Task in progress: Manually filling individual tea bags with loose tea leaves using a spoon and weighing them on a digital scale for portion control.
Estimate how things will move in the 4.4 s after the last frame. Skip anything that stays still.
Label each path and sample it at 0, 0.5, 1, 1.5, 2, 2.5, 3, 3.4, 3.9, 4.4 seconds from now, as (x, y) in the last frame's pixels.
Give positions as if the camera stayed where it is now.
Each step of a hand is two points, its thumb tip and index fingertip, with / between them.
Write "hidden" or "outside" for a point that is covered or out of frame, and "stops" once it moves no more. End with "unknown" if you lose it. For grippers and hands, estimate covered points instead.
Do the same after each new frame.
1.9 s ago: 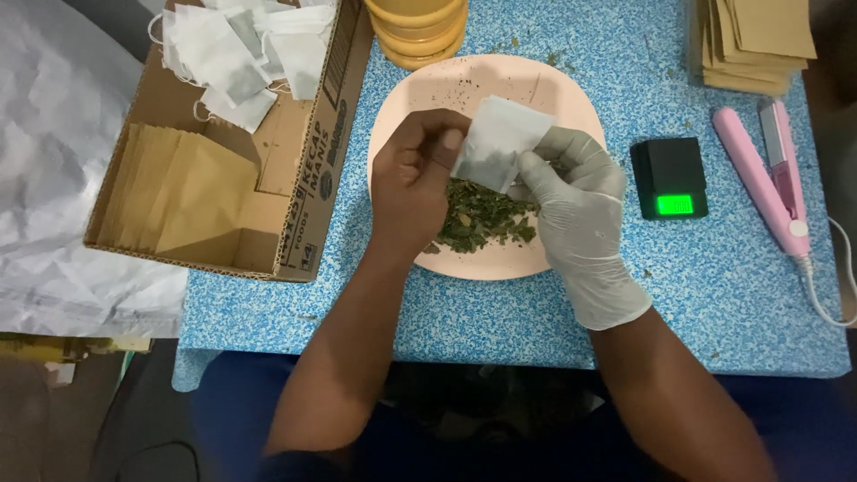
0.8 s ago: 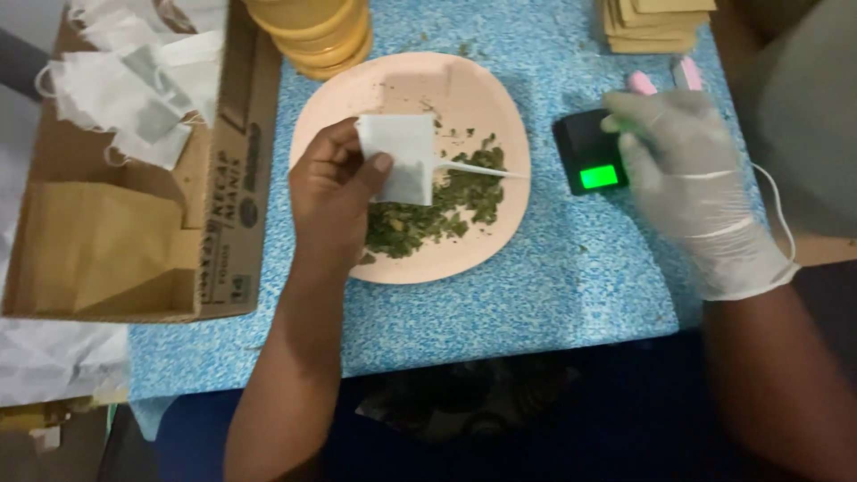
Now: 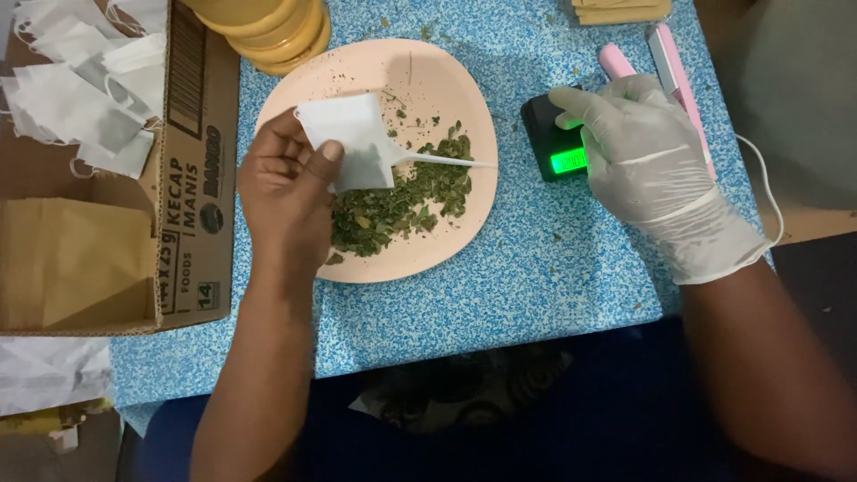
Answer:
white filled tea bag: (348, 142) (418, 80) (457, 108) (536, 94) (555, 86) (579, 88) (583, 81) (560, 75) (541, 67) (540, 66)
left hand: (334, 145)/(315, 110) (406, 87)/(387, 43) (443, 112)/(427, 75) (515, 97)/(505, 58) (536, 89)/(519, 49) (559, 91)/(540, 52) (558, 101)/(539, 57) (532, 97)/(512, 56) (512, 94)/(490, 51) (512, 93)/(490, 52)
right hand: (606, 120)/(561, 88) (606, 123)/(561, 93) (637, 118)/(607, 94) (625, 131)/(600, 97) (619, 136)/(595, 100) (606, 115)/(627, 54) (611, 101)/(638, 40) (646, 120)/(629, 62) (612, 138)/(600, 105) (614, 142)/(599, 106)

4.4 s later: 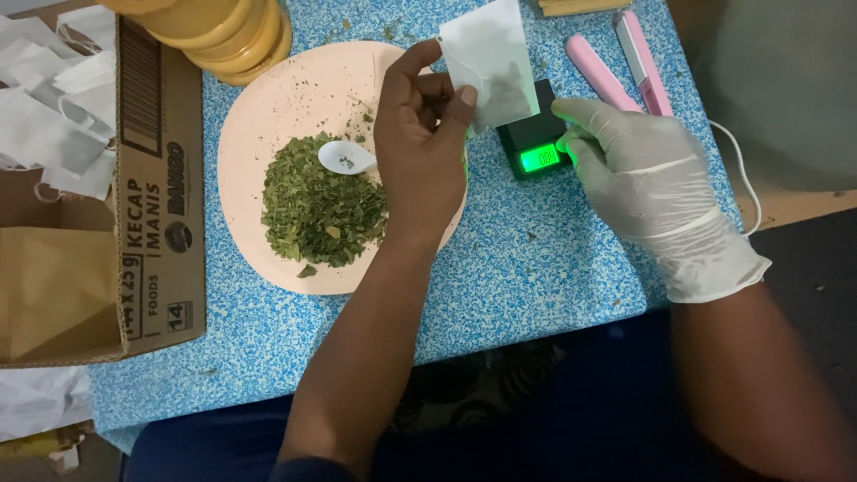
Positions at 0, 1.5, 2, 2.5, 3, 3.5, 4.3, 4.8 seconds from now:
white filled tea bag: (490, 64) (527, 79) (530, 89) (531, 90) (532, 99) stops
left hand: (465, 93)/(438, 52) (503, 109)/(471, 62) (510, 122)/(509, 97) (510, 125)/(517, 98) (506, 127)/(512, 108) (459, 95)/(460, 72) (469, 99)/(467, 76) (467, 101)/(468, 77)
right hand: (577, 137)/(561, 100) (564, 110)/(569, 48) (565, 100)/(571, 51) (583, 95)/(569, 60) (588, 93)/(579, 60) (629, 76)/(620, 64) (636, 74)/(628, 51) (632, 74)/(627, 53)

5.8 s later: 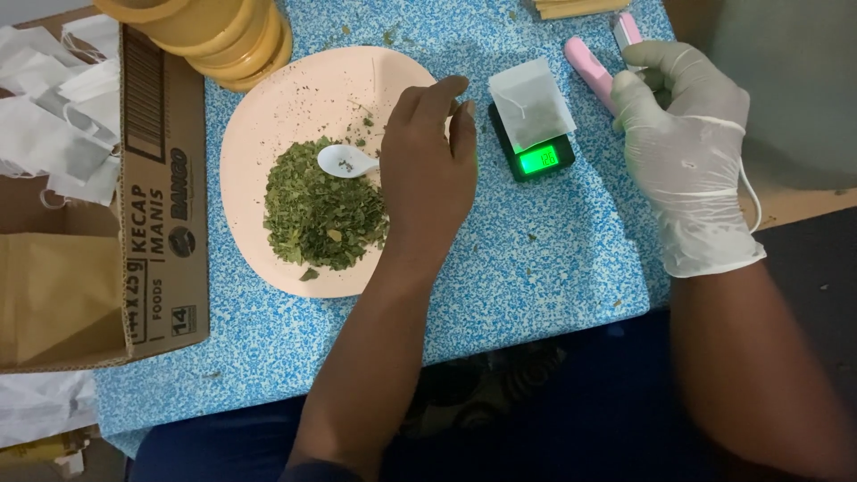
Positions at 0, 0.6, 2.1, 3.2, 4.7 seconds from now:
white filled tea bag: (532, 104) (532, 104) (464, 68) (465, 69) (495, 85)
left hand: (466, 107)/(464, 82) (473, 114)/(473, 87) (451, 93)/(414, 42) (452, 95)/(414, 43) (482, 108)/(450, 52)
right hand: (628, 77)/(621, 59) (572, 108)/(574, 78) (553, 114)/(529, 75) (562, 113)/(533, 70) (587, 104)/(574, 55)

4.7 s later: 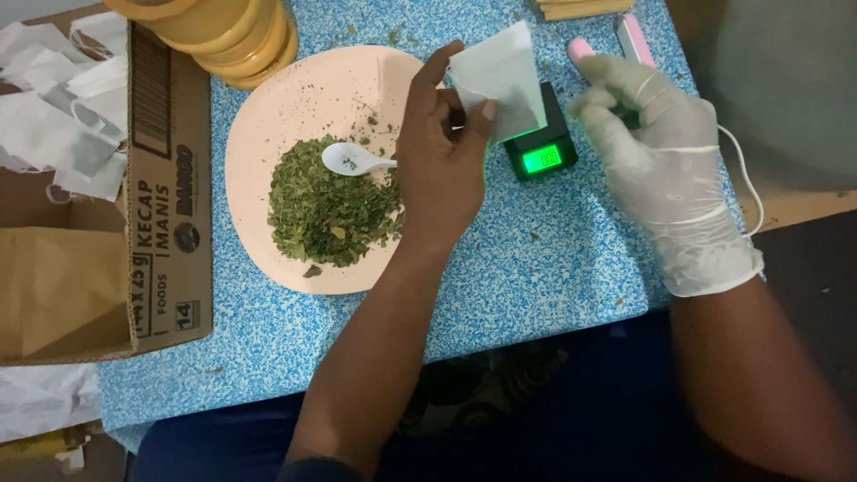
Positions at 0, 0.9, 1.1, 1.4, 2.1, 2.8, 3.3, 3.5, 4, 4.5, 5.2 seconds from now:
white filled tea bag: (499, 83) (527, 87) (528, 89) (529, 92) (535, 101) stops
left hand: (485, 105)/(455, 50) (513, 123)/(512, 96) (508, 123)/(517, 95) (512, 130)/(519, 100) (509, 131)/(514, 110) (483, 120)/(484, 92) stops
right hand: (590, 102)/(578, 53) (560, 103)/(567, 52) (561, 99)/(569, 50) (569, 101)/(566, 61) (587, 92)/(576, 56) (591, 73)/(590, 62) (599, 80)/(594, 58) (603, 74)/(595, 56) (603, 80)/(593, 62) (597, 82)/(593, 59) (595, 83)/(592, 60)

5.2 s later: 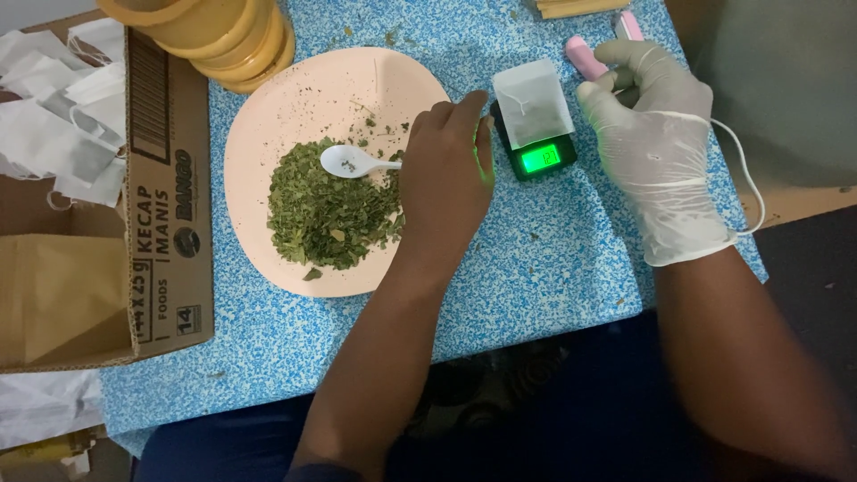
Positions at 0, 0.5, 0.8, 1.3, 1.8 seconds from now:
white filled tea bag: (533, 104) (531, 103) (531, 103) (527, 84) (464, 99)
left hand: (484, 124)/(484, 95) (483, 126)/(485, 96) (483, 126)/(483, 97) (477, 111)/(459, 63) (456, 96)/(455, 84)
right hand: (593, 82)/(590, 59) (568, 100)/(570, 69) (572, 99)/(569, 66) (589, 81)/(569, 48) (524, 115)/(531, 57)

